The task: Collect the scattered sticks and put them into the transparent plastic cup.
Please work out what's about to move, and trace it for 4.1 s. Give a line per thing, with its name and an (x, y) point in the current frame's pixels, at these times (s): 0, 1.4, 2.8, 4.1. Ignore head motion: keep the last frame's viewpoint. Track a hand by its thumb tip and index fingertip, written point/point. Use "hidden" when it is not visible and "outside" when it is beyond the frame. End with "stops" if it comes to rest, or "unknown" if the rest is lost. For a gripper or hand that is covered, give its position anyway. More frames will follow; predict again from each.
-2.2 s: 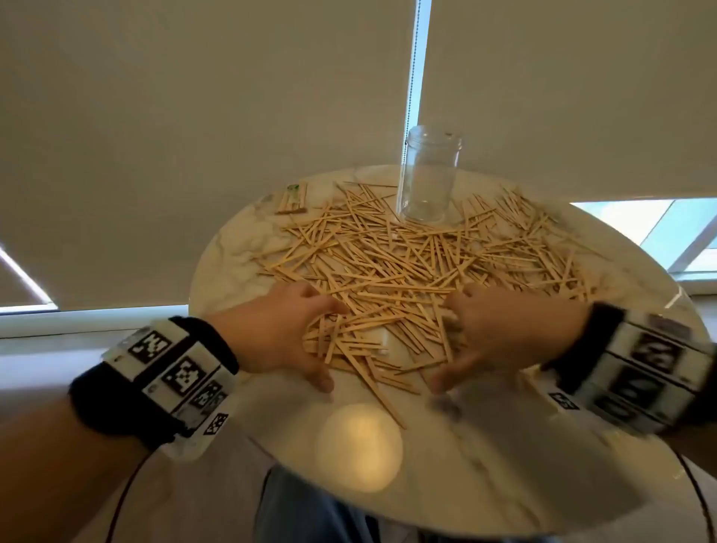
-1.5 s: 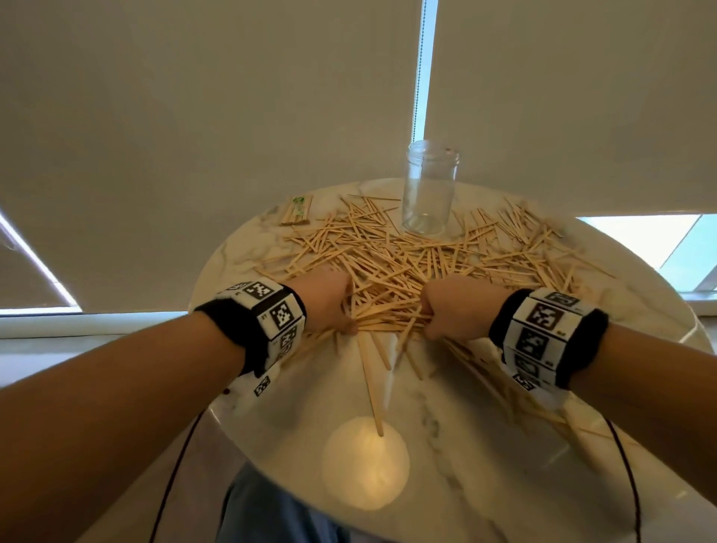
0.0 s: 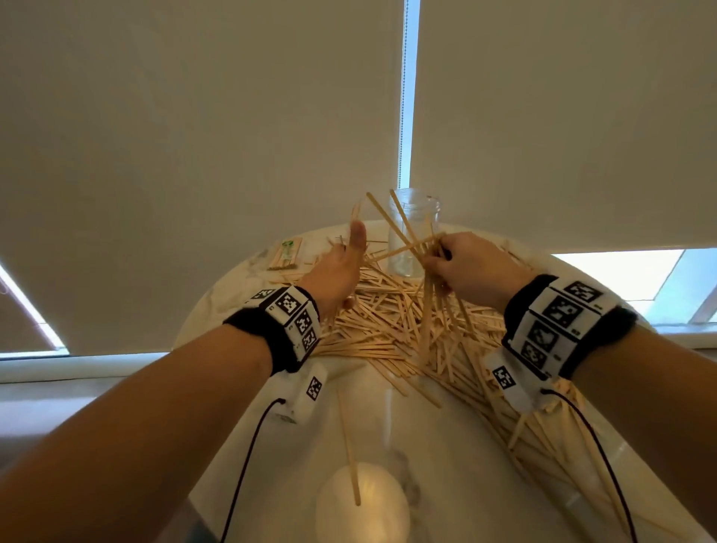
bundle of wooden sticks: (417, 246) (363, 262) (344, 223) (360, 243)
left hand: (363, 214)/(368, 262) (367, 251)/(376, 264) (355, 202)/(360, 227) (366, 222)/(372, 229)
right hand: (427, 253)/(429, 269) (357, 286)/(369, 263) (365, 313)/(369, 302) (364, 296)/(371, 304)

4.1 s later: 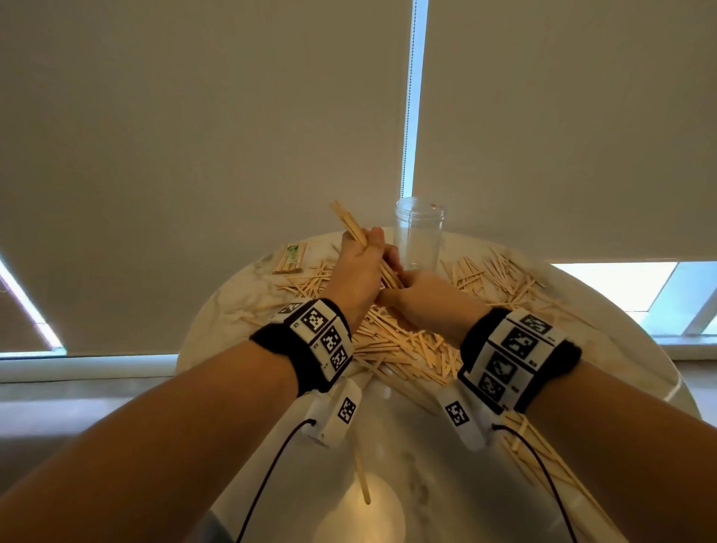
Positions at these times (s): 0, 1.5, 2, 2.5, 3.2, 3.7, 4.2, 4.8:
bundle of wooden sticks: (370, 249) (430, 197) (415, 249) stops
bundle of wooden sticks: hidden hidden hidden hidden hidden (373, 335) (373, 328) (411, 281)
left hand: (377, 228)/(382, 236) (419, 227)/(384, 203) (427, 230)/(396, 205) (376, 286)/(362, 283) (332, 350)/(324, 335) (339, 347)/(339, 333) (347, 322)/(338, 320) (367, 271)/(353, 289)
right hand: (374, 300)/(380, 308) (426, 188)/(454, 190) (404, 195)/(415, 198) (386, 303)/(406, 306) (386, 362)/(409, 351) (399, 350)/(415, 345) (407, 351)/(415, 353) (418, 307)/(420, 318)

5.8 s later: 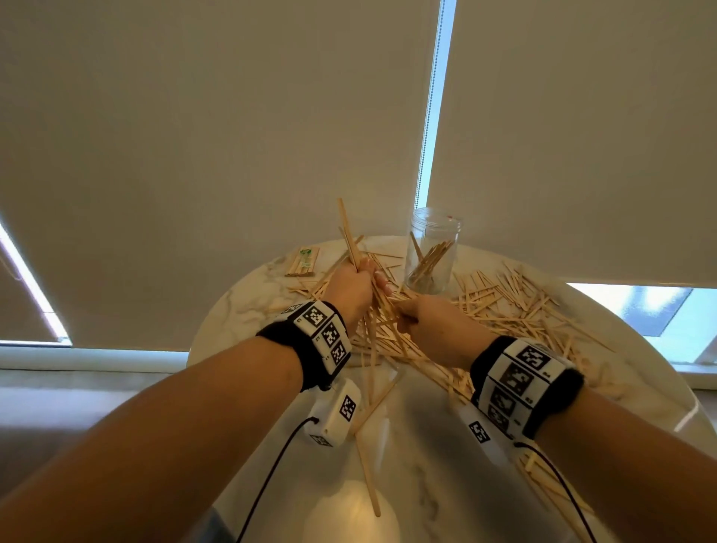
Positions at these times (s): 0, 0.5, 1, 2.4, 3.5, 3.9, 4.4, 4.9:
bundle of wooden sticks: (365, 274) (395, 280) (403, 286) (372, 248) (423, 285) (431, 256) (436, 220) (436, 250)
left hand: (368, 257)/(378, 270) (408, 272)/(422, 275) (416, 253)/(426, 288) (379, 222)/(386, 234) (421, 238)/(428, 279) (410, 213)/(421, 245) (453, 240)/(405, 207) (444, 246)/(414, 214)
right hand: (413, 322)/(401, 334) (432, 269)/(420, 268) (416, 236)/(412, 247) (381, 329)/(381, 312) (419, 303)/(431, 313) (441, 249)/(442, 267) (425, 220)/(452, 206) (425, 219)/(435, 217)

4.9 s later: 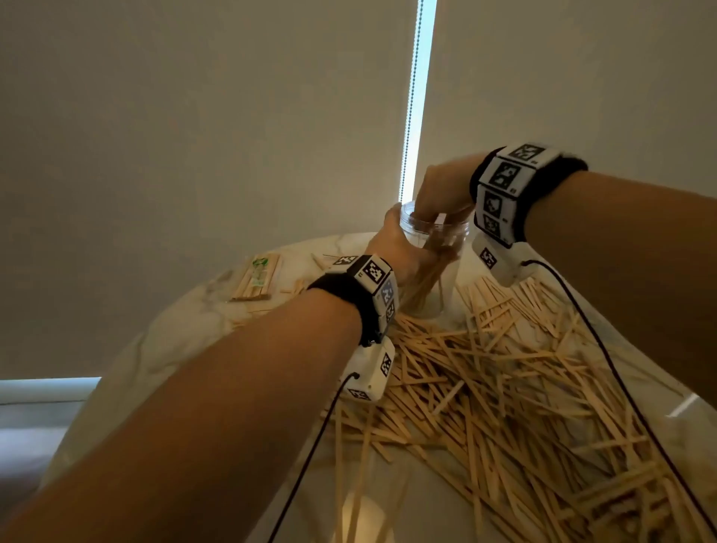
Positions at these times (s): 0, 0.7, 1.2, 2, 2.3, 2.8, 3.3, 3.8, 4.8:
bundle of wooden sticks: (435, 257) (446, 297) stops
bundle of wooden sticks: hidden hidden hidden hidden hidden hidden (452, 515) (380, 420) (433, 530)
left hand: (448, 255)/(403, 209) outside outside (370, 542)/(349, 524) (403, 529)/(363, 508) (395, 483)/(401, 520) (469, 445)/(454, 481) (389, 406)/(407, 424) outside
right hand: (418, 217)/(431, 213) outside outside outside outside outside (462, 533)/(456, 533) (429, 499)/(437, 505) outside

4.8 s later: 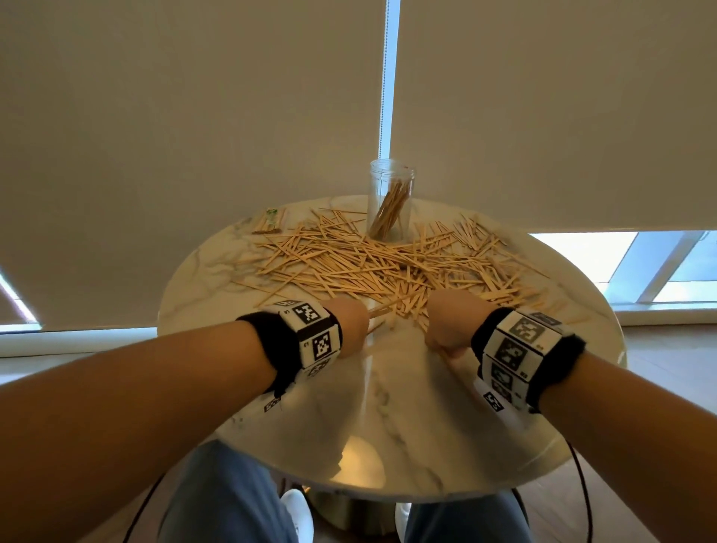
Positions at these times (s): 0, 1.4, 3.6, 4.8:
bundle of wooden sticks: (375, 312) (388, 247) (369, 222) (328, 199)
left hand: (361, 330)/(348, 330) (389, 254)/(393, 269) (359, 217)/(353, 236) (336, 184)/(340, 194)
right hand: (436, 332)/(447, 337) (419, 183)/(420, 192) (415, 230)/(417, 245) (343, 277)/(355, 281)

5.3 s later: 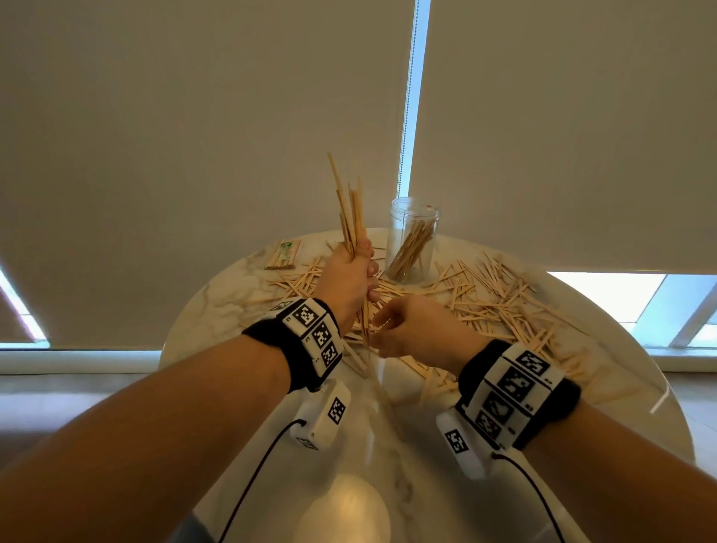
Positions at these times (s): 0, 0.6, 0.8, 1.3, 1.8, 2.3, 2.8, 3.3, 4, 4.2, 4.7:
bundle of wooden sticks: (355, 246) (403, 274) (399, 276) (351, 248) (327, 231) (399, 265) (358, 265) (366, 254) (386, 284) (386, 282) (397, 296)
left hand: (367, 240)/(373, 254) (412, 295)/(413, 301) (416, 283)/(414, 291) (359, 232)/(361, 243) (338, 211)/(342, 223) (419, 267)/(416, 285) (360, 232)/(361, 245) (371, 238)/(386, 247) (367, 243)/(383, 249) (365, 230)/(373, 240) (394, 249)/(388, 286)
right hand: (371, 334)/(376, 322) (413, 210)/(404, 225) (401, 215)/(398, 239) (353, 321)/(378, 296) (387, 317)/(389, 315) (418, 198)/(418, 200) (356, 312)/(371, 308) (368, 288)/(378, 304) (392, 301)/(406, 310) (394, 301)/(407, 306) (399, 305)/(420, 308)

